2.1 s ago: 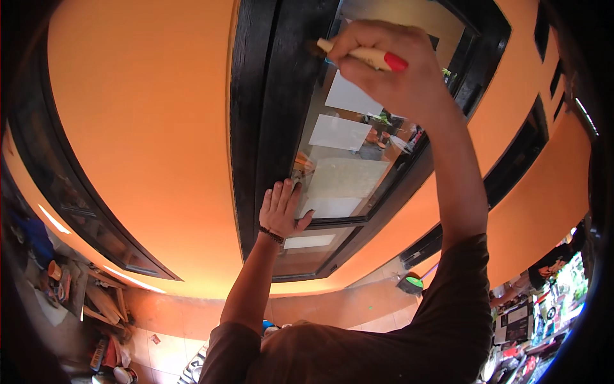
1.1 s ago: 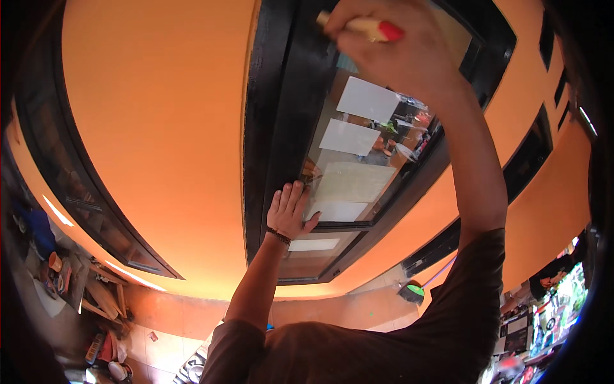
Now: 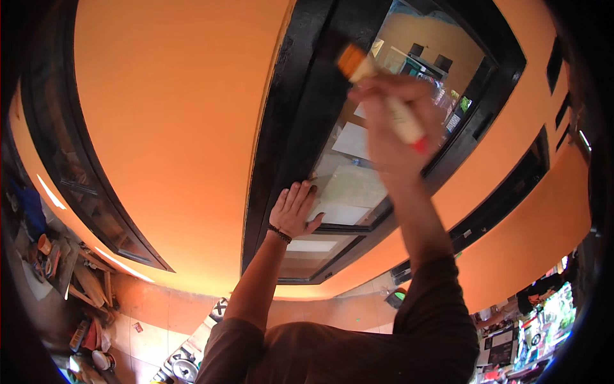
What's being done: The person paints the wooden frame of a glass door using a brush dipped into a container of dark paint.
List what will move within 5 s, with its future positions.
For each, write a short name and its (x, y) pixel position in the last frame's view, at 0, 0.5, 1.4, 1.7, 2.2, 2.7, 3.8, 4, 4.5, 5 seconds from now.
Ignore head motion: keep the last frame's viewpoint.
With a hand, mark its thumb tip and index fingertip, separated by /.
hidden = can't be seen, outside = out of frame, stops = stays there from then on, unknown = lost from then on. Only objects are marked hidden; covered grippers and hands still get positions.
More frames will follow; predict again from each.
wooden paintbrush with red tip: (372, 81) (323, 135) (340, 123) (347, 114) (364, 162) (298, 232) (238, 343) (232, 345) (239, 345) (240, 343)
right hand: (349, 93)/(361, 90) (311, 130)/(318, 123) (325, 123)/(333, 121) (338, 110)/(343, 106) (355, 161)/(354, 149) (299, 241)/(300, 236) (246, 345)/(239, 345) (238, 347)/(233, 347) (248, 349)/(240, 347) (246, 348)/(241, 346)

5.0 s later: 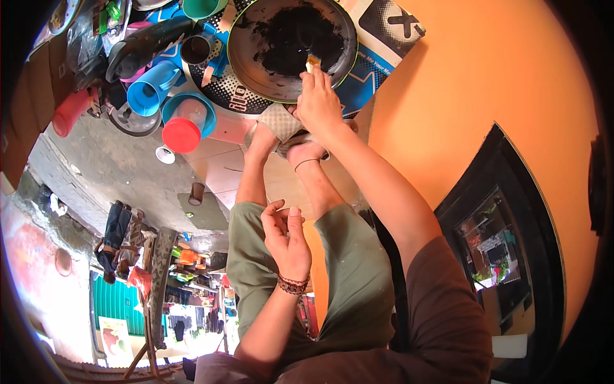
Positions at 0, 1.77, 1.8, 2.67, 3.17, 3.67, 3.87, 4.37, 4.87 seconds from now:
wooden paintbrush with red tip: (314, 69) (292, 67) (291, 71) (307, 78) (302, 51) (307, 53) (312, 55) (358, 65) (385, 119)
left hand: (293, 208)/(284, 200) (283, 208)/(273, 201) (284, 207)/(274, 201) (286, 206)/(275, 198) (286, 207)/(276, 198) (283, 209)/(273, 199) (285, 209)/(274, 200) (284, 202)/(273, 195) (299, 240)/(286, 230)
right hand: (304, 89)/(305, 74) (285, 88)/(287, 77) (285, 93)/(287, 81) (299, 100)/(301, 81) (297, 69)/(297, 55) (303, 71)/(304, 63) (312, 71)/(310, 64) (387, 82)/(375, 59) (424, 147)/(407, 111)

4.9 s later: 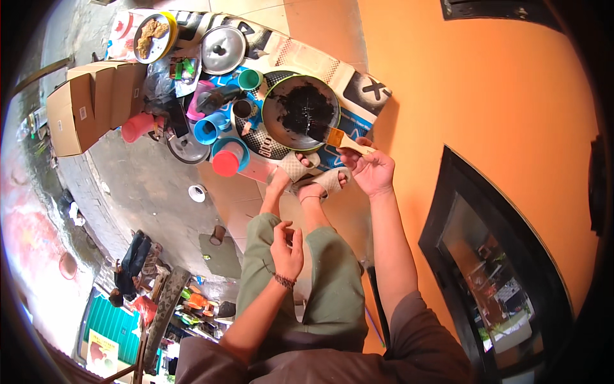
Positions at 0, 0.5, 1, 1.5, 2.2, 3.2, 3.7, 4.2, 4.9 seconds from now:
wooden paintbrush with red tip: (344, 141) (335, 130) (371, 143) hidden hidden hidden hidden hidden hidden
left hand: (299, 228)/(291, 221) (307, 231)/(300, 226) (308, 230)/(299, 222) (343, 237)/(332, 227) (485, 337)/(504, 330) (521, 318)/(548, 321) (516, 301)/(546, 299) (517, 306)/(551, 300) (521, 297)/(561, 295)
right hand: (370, 155)/(356, 136) (334, 132)/(335, 123) (401, 161)/(394, 136) unknown

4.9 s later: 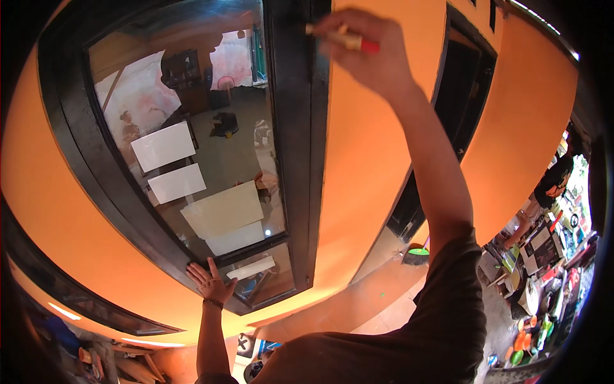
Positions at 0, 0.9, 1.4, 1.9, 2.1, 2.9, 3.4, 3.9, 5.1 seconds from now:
wooden paintbrush with red tip: (336, 37) (344, 45) (332, 96) (320, 62) (294, 87) (337, 53) (336, 89) (323, 35) (346, 32)
right hand: (324, 43)/(318, 29) (325, 44)/(330, 36) (316, 91)/(325, 82) (304, 64)/(313, 53) (289, 82)/(295, 75) (329, 62)/(333, 46) (328, 97)/(327, 83) (315, 45)/(313, 31) (341, 42)/(343, 28)

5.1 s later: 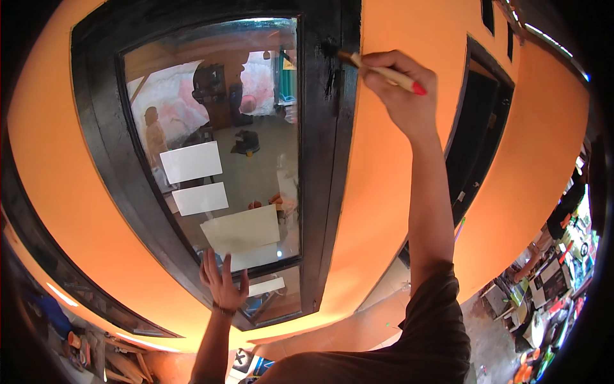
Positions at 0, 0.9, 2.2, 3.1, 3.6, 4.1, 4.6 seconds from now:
wooden paintbrush with red tip: (370, 67) (336, 116) (348, 114) (365, 87) (373, 52) (379, 55) (325, 156)
left hand: (242, 270)/(226, 252) (236, 190)/(215, 163) (232, 194)/(212, 167) unknown
right hand: (365, 76)/(367, 63) (333, 121)/(335, 112) (335, 107)/(342, 106) (346, 80)/(357, 84) (356, 45)/(368, 51) (365, 49)/(372, 55) (323, 144)/(324, 140)

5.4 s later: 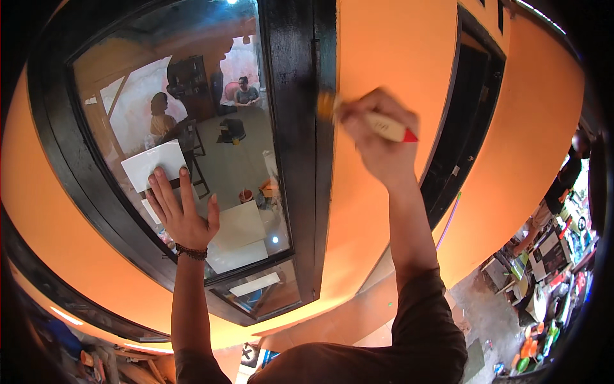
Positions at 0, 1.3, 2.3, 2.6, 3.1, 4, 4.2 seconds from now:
wooden paintbrush with red tip: (355, 115) (330, 88) outside (371, 5) outside (333, 3) (323, 120)
right hand: (343, 113)/(350, 114) (317, 94)/(328, 91) outside (331, 19)/(346, 22) outside (312, 2)/(318, 8) (310, 111)/(322, 112)

